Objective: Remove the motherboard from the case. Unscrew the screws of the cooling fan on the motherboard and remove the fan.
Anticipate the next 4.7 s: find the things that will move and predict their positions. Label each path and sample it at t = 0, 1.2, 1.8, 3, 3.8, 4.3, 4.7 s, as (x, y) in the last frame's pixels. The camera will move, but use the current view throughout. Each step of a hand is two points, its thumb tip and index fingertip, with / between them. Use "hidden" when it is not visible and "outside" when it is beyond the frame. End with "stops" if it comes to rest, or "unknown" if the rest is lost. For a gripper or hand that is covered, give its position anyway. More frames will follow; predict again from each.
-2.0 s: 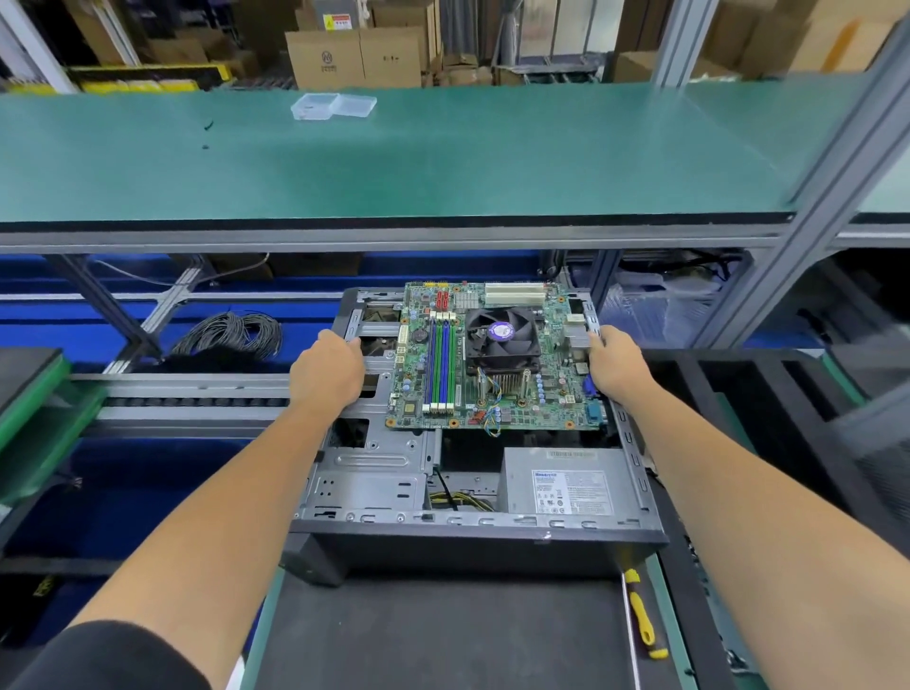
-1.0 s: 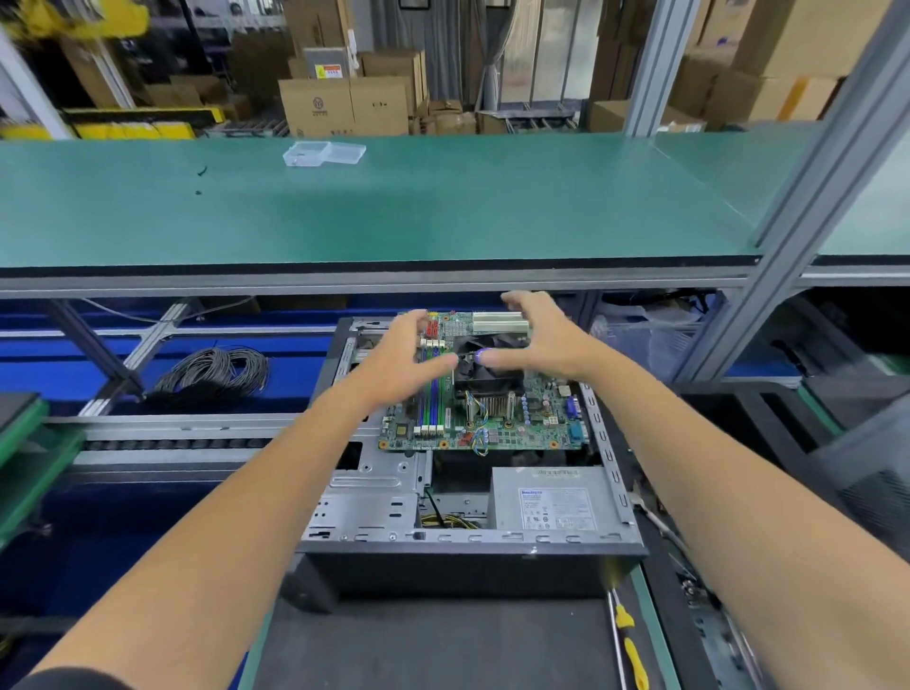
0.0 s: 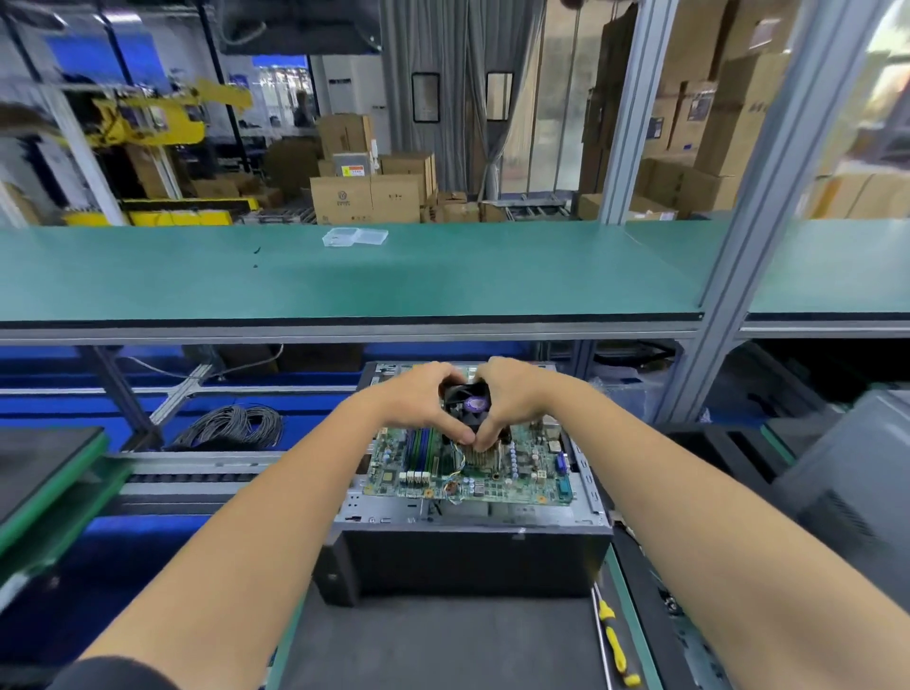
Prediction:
green motherboard with cooling fan: (466, 441) outside outside outside outside outside outside
yellow-handled screwdriver: (610, 633) (610, 633) (610, 633) (610, 633) (610, 633) (610, 617) (582, 629)
left hand: (473, 437)/(468, 382) outside outside outside outside/(464, 673) outside/(483, 649) (541, 663)/(533, 632)
right hand: (472, 449)/(479, 405) outside outside outside outside (626, 663)/(628, 646) (637, 631)/(646, 637)

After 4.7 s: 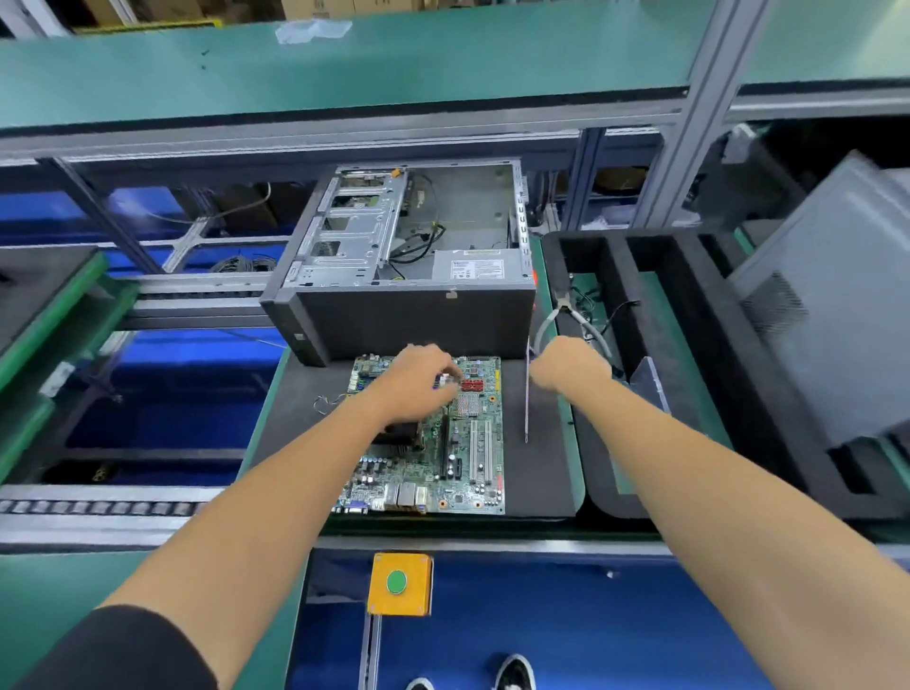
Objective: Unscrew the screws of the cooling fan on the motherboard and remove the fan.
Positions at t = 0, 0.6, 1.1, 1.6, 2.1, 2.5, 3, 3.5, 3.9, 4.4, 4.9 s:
yellow-handled screwdriver: (499, 365) (432, 363) (395, 379) (413, 350) (407, 358) (406, 358) (405, 355) (413, 362) (405, 373) (394, 356) (398, 359)
left hand: (459, 382)/(459, 366) (422, 393)/(419, 373) (418, 383)/(404, 395) (420, 391)/(414, 396) (419, 390)/(405, 402) (420, 392)/(408, 404) (420, 393)/(413, 401) (422, 396)/(410, 401) (420, 391)/(407, 398) (419, 391)/(402, 406) (419, 386)/(419, 383)
right hand: (545, 364)/(552, 368) (420, 319)/(441, 328) (408, 364)/(419, 358) (415, 331)/(421, 327) (405, 343)/(419, 329) (403, 348)/(418, 331) (401, 345)/(417, 325) (420, 358)/(424, 348) (406, 352)/(418, 349) (393, 349)/(413, 356) (408, 344)/(409, 331)

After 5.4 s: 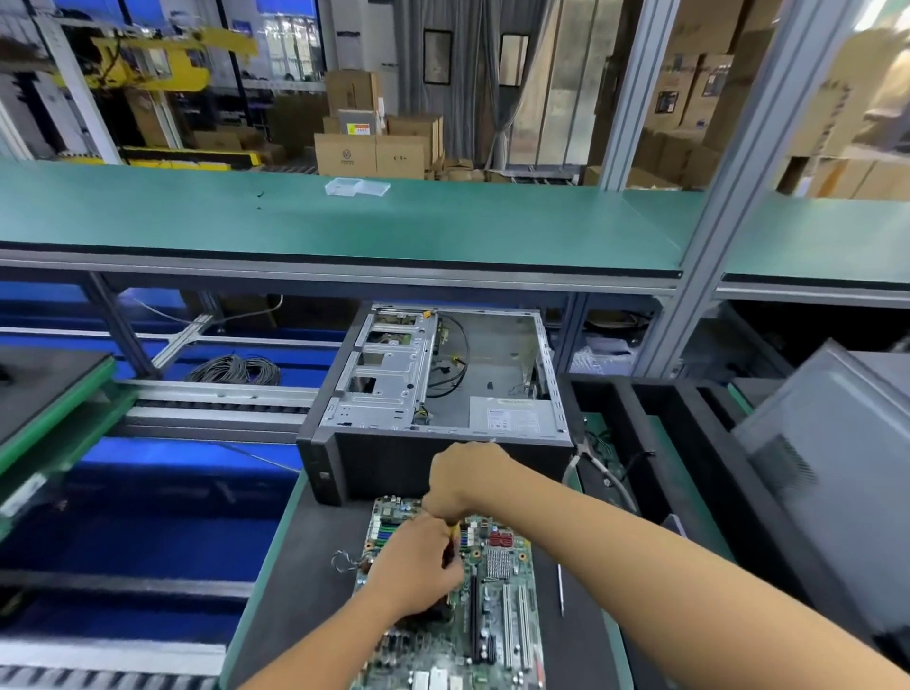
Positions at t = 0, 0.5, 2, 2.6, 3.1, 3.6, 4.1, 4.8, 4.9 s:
yellow-handled screwdriver: (455, 529) (454, 549) (466, 531) (467, 534) (459, 550) (463, 535) (461, 545) (461, 537) (458, 546)
left hand: (458, 544)/(432, 564) (455, 553)/(435, 562) (459, 557)/(448, 558) (460, 556)/(447, 558) (454, 559)/(439, 569) (459, 556)/(449, 557) stops
right hand: (439, 492)/(457, 500) (451, 525)/(448, 513) (448, 504)/(485, 510) (442, 494)/(480, 513) (454, 531)/(455, 525) (445, 514)/(480, 504) (432, 526)/(465, 514) (453, 520)/(470, 505) (455, 511)/(454, 512)

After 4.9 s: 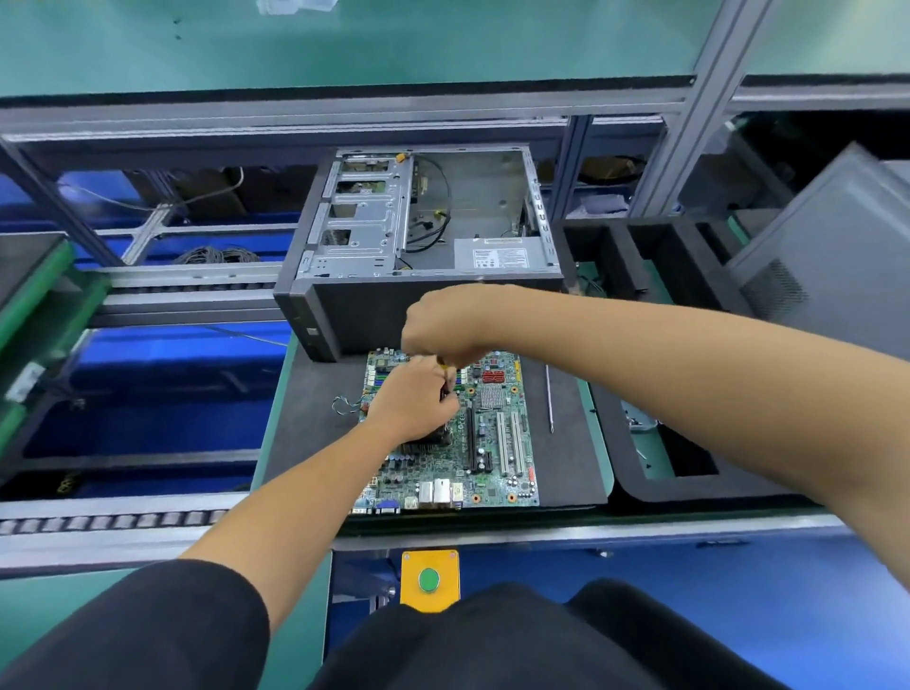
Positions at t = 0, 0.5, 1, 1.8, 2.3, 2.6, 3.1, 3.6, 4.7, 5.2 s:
yellow-handled screwdriver: (449, 371) (454, 357) (450, 370) (450, 371) (452, 359) (450, 360) (450, 361) (460, 345) (452, 359) (452, 367)
right hand: (445, 341)/(443, 340) (445, 331)/(453, 336) (426, 341)/(443, 344) (408, 358)/(443, 350) (465, 340)/(460, 336) (435, 329)/(448, 338) (445, 345)/(461, 335) (441, 312)/(474, 335) (457, 331)/(466, 327) (450, 348)/(445, 336)

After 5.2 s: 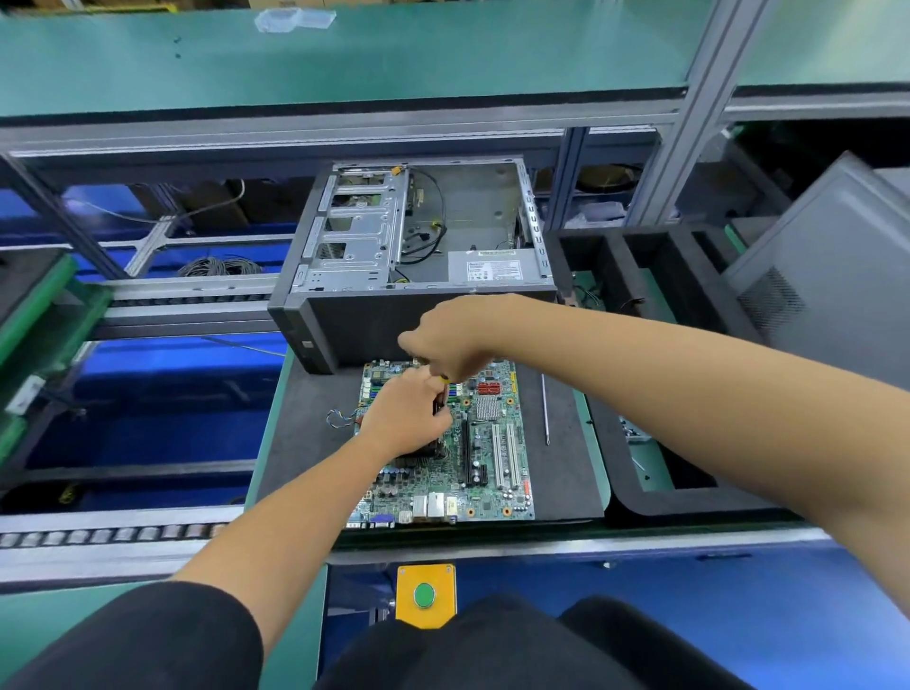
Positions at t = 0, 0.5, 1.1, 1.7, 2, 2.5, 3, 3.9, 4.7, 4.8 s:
yellow-handled screwdriver: (444, 381) (448, 371) (445, 375) (446, 383) (449, 371) (439, 384) (442, 391) (440, 412) (437, 404) (435, 414)
left hand: (444, 406)/(431, 410) (445, 402)/(440, 405) (446, 401)/(438, 404) (443, 402)/(435, 406) (447, 412)/(440, 404) (450, 413)/(453, 373) (443, 415)/(446, 411) (440, 438)/(431, 436) (441, 438)/(430, 440) (441, 438)/(435, 429)
right hand: (442, 362)/(437, 350) (432, 336)/(452, 349) (411, 330)/(451, 340) (425, 360)/(449, 357) (442, 346)/(470, 359) (441, 366)/(461, 364) (443, 362)/(459, 372) (439, 391)/(455, 399) (431, 373)/(444, 390) (421, 394)/(443, 398)

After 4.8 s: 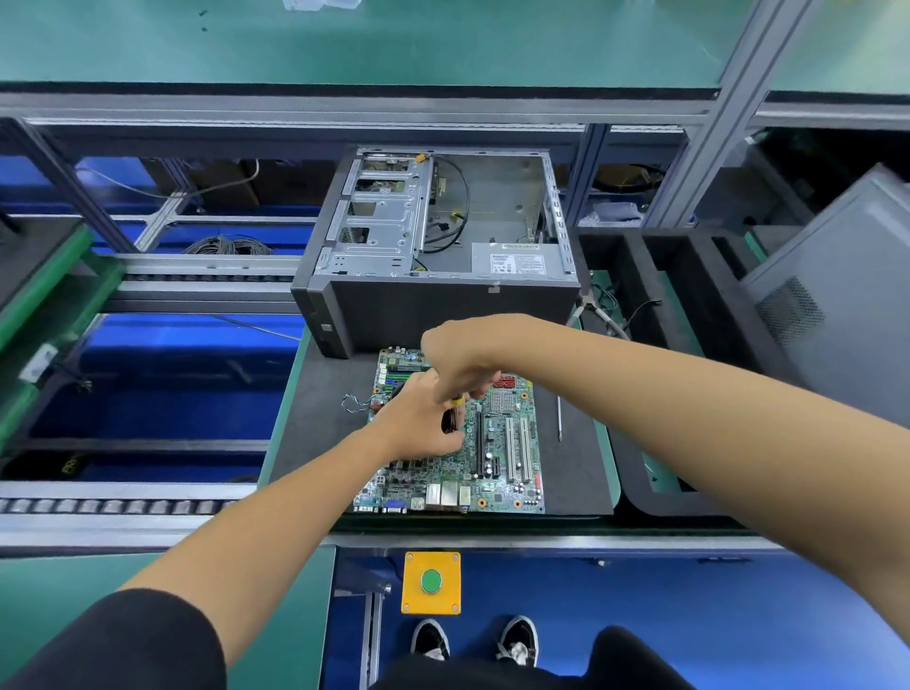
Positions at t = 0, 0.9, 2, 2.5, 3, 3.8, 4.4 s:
left hand: (459, 427)/(452, 418) (458, 427)/(448, 427) (458, 432)/(440, 434) (458, 430)/(446, 429) (464, 429)/(441, 436) (462, 430)/(449, 423) (461, 425)/(447, 425)
right hand: (445, 383)/(468, 387) (436, 389)/(465, 388) (464, 394)/(458, 386) (432, 368)/(458, 379) (462, 387)/(464, 377) (441, 361)/(465, 386) (423, 419)/(469, 402)

